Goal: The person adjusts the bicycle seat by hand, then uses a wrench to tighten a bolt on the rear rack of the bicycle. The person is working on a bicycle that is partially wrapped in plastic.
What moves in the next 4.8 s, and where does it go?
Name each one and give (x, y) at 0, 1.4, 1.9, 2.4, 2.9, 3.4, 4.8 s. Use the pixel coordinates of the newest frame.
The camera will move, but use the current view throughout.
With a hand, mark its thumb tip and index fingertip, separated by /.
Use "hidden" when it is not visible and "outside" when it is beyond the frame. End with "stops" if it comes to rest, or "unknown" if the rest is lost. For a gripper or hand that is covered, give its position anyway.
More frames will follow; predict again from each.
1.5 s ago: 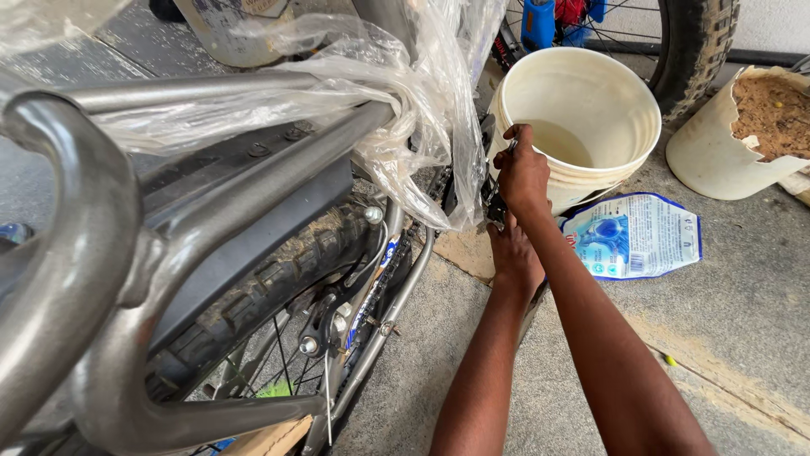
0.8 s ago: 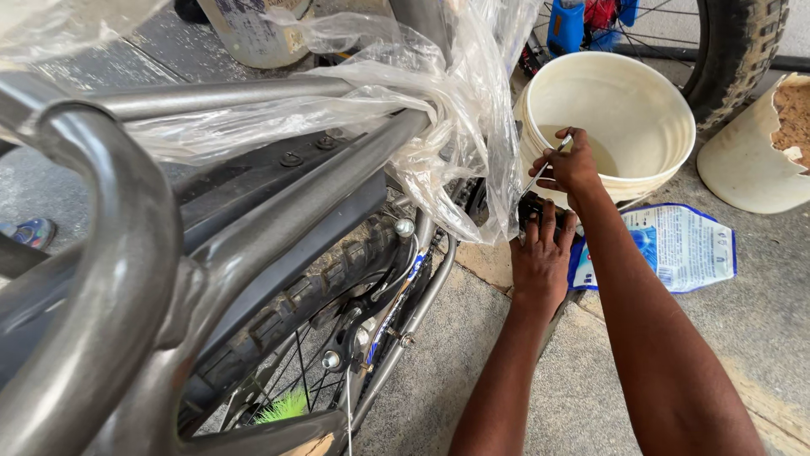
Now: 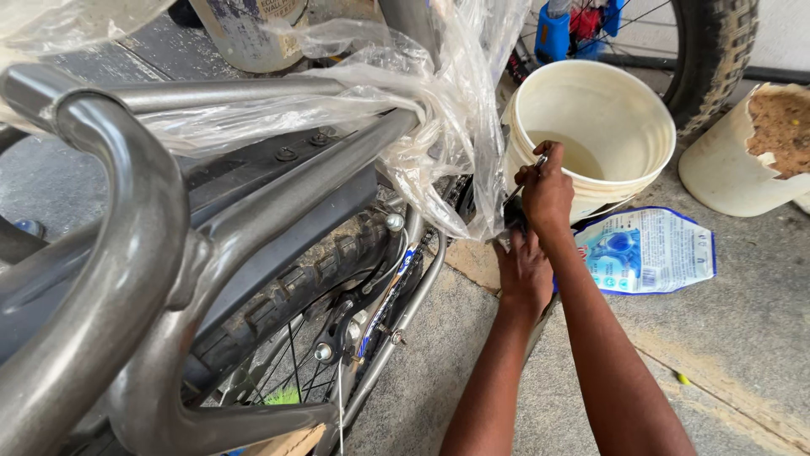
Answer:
small metal wrench: (526, 180) (525, 189) (521, 192) (516, 195) (512, 198) hidden (540, 218)
black bicycle pedal with orange reflector: (519, 215) (523, 203) (525, 207) (526, 210) (529, 215) (539, 205) (539, 205)
left hand: (547, 263)/(543, 235) (576, 238)/(573, 202) (571, 241)/(568, 205) (565, 248)/(564, 211) (499, 271)/(495, 236) (504, 277)/(489, 239) (532, 286)/(531, 272)
right hand: (533, 171)/(541, 154) (523, 193)/(529, 177) (521, 208)/(521, 189) (517, 200)/(524, 183) (511, 205)/(523, 197) (509, 250)/(507, 240) (559, 218)/(555, 228)

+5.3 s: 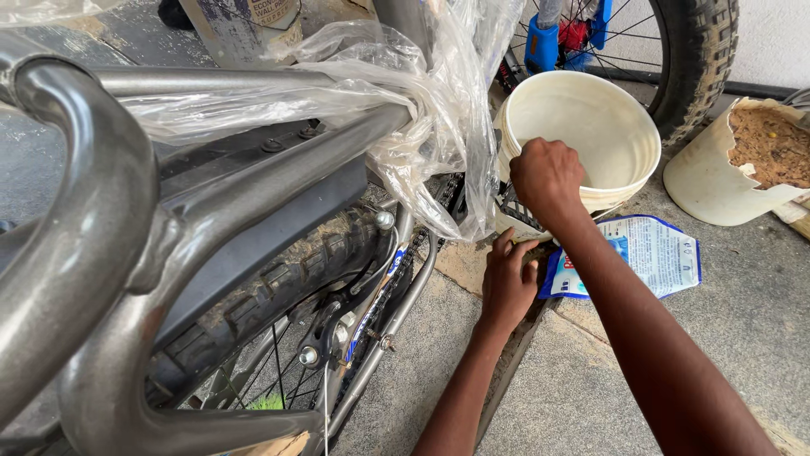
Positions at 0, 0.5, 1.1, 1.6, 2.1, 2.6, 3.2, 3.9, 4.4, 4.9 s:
small metal wrench: (515, 213) (497, 202) (514, 188) (530, 175) hidden hidden hidden hidden hidden hidden
black bicycle pedal with orange reflector: (524, 206) hidden hidden (558, 211) hidden hidden (543, 199) stops
left hand: (533, 266)/(533, 242) (547, 276)/(544, 257) (548, 257)/(539, 246) (525, 206)/(521, 175) (529, 196)/(526, 177) (527, 187)/(525, 188) (521, 175)/(521, 172) (526, 171)/(524, 168) (529, 193)/(520, 184) (524, 198)/(523, 173)
right hand: (521, 163)/(532, 169) (512, 172)/(518, 184) (509, 176)/(513, 191) (549, 146)/(533, 160) (539, 212)/(538, 191) (537, 207)/(536, 193) (531, 224)/(527, 192) (518, 252)/(529, 197) (511, 239)/(526, 188) (523, 228)/(532, 178)

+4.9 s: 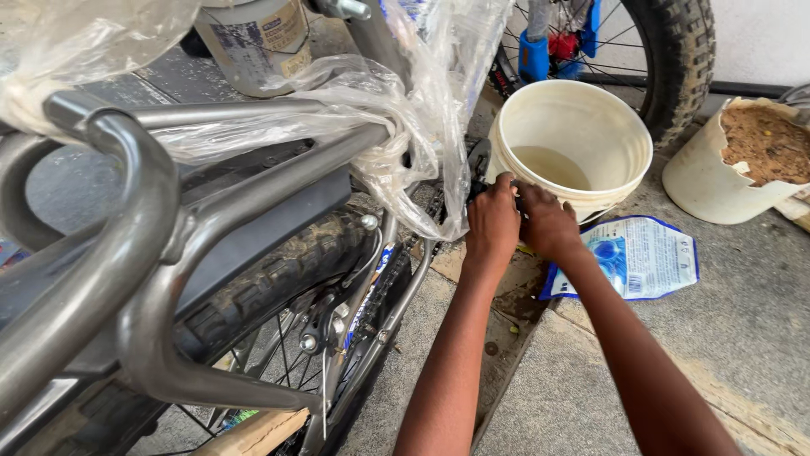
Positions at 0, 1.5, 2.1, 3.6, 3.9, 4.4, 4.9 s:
small metal wrench: hidden (508, 171) (510, 165) (495, 158) (497, 163) (487, 186) (495, 183)
black bicycle pedal with orange reflector: (524, 203) (519, 202) (519, 201) (517, 204) (517, 197) (530, 189) (540, 191)
left hand: (509, 197)/(509, 175) (526, 261)/(534, 217) (539, 249)/(549, 226) (526, 260)/(540, 229) (533, 259)/(543, 208) (548, 214)/(552, 180) (538, 219)/(551, 189)
right hand: (513, 226)/(521, 179) (519, 148)/(519, 144) (514, 147)/(516, 147) (494, 146)/(498, 146) (492, 151)/(497, 147) (494, 185)/(494, 177) (502, 187)/(502, 178)

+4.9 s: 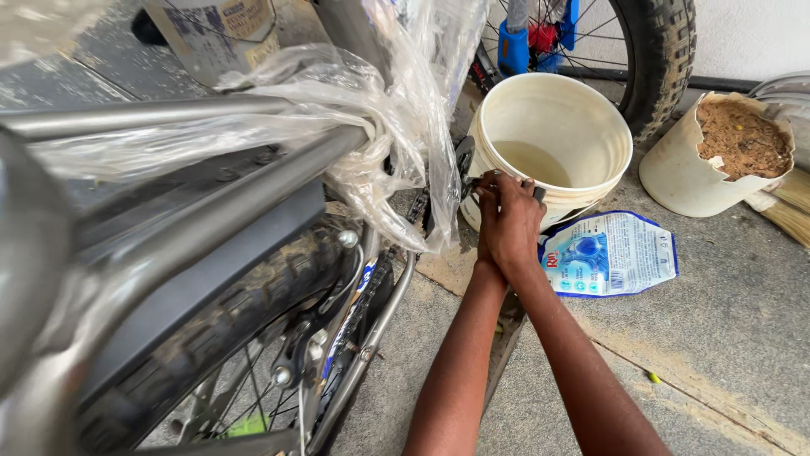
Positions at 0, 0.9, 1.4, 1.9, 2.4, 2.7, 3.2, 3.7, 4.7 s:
small metal wrench: (478, 187) (498, 168) (488, 166) (497, 188) hidden hidden hidden hidden (490, 134)
black bicycle pedal with orange reflector: (521, 193) (505, 199) (500, 199) (505, 197) (521, 205) (516, 212) (509, 209) (508, 207) (508, 201)
left hand: (519, 221)/(532, 192) (526, 246)/(535, 201) (525, 245)/(533, 204) (523, 244)/(528, 206) (484, 266)/(482, 229) (484, 276)/(480, 226) (498, 283)/(481, 226) (490, 228)/(484, 201) (495, 166)/(500, 135)
right hand: (485, 192)/(486, 183) (500, 149)/(507, 147) (483, 149)/(491, 146) (497, 191)/(497, 182) (486, 213)/(488, 203) (487, 215)/(487, 208) (489, 218)/(491, 196) (482, 209)/(484, 185) (493, 126)/(498, 123)

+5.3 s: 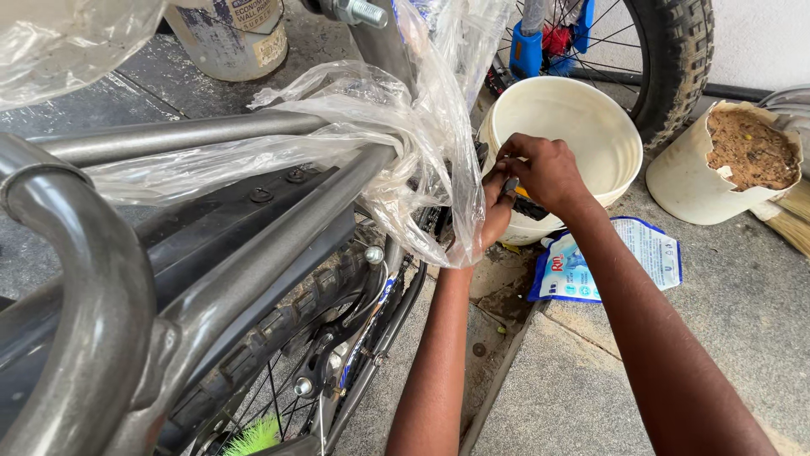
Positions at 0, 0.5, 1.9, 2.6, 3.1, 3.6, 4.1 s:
small metal wrench: (506, 171) (499, 207) hidden (525, 161) (518, 165) (511, 165) (505, 171)
black bicycle pedal with orange reflector: (528, 203) (537, 196) (544, 206) (522, 213) stops
left hand: (511, 192)/(509, 166) (485, 222)/(488, 214) (499, 229)/(512, 175) (480, 208)/(513, 155) (497, 198)/(496, 203) (482, 199)/(483, 204) (480, 195)/(478, 202)
right hand: (504, 163)/(503, 156) (508, 206)/(514, 198) (521, 229)/(526, 194) (527, 157)/(535, 156) (518, 151)/(535, 143) (508, 154)/(513, 144) (505, 164)/(516, 153)

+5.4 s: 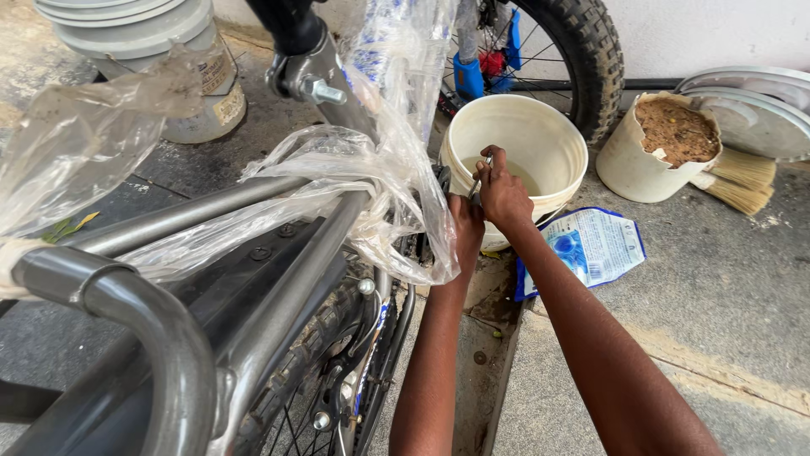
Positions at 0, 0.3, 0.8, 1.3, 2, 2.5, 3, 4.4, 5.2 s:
small metal wrench: (478, 182) (477, 183) (477, 173) (481, 189) hidden hidden hidden (484, 202) (487, 220)
left hand: (469, 213)/(467, 205) (466, 229)/(470, 197) (463, 219)/(462, 199) (467, 227)/(467, 199) (478, 270)/(465, 265) (474, 257)/(471, 247) (476, 250)/(471, 228) (484, 238)/(478, 214) (485, 242)/(484, 218)
right hand: (480, 163)/(486, 152) (481, 166)/(488, 155) (476, 161)/(485, 153) (480, 186)/(489, 173) (478, 223)/(482, 217) (472, 189)/(481, 200) (471, 216)/(476, 217) (490, 170)/(496, 160) (489, 234)/(495, 205)

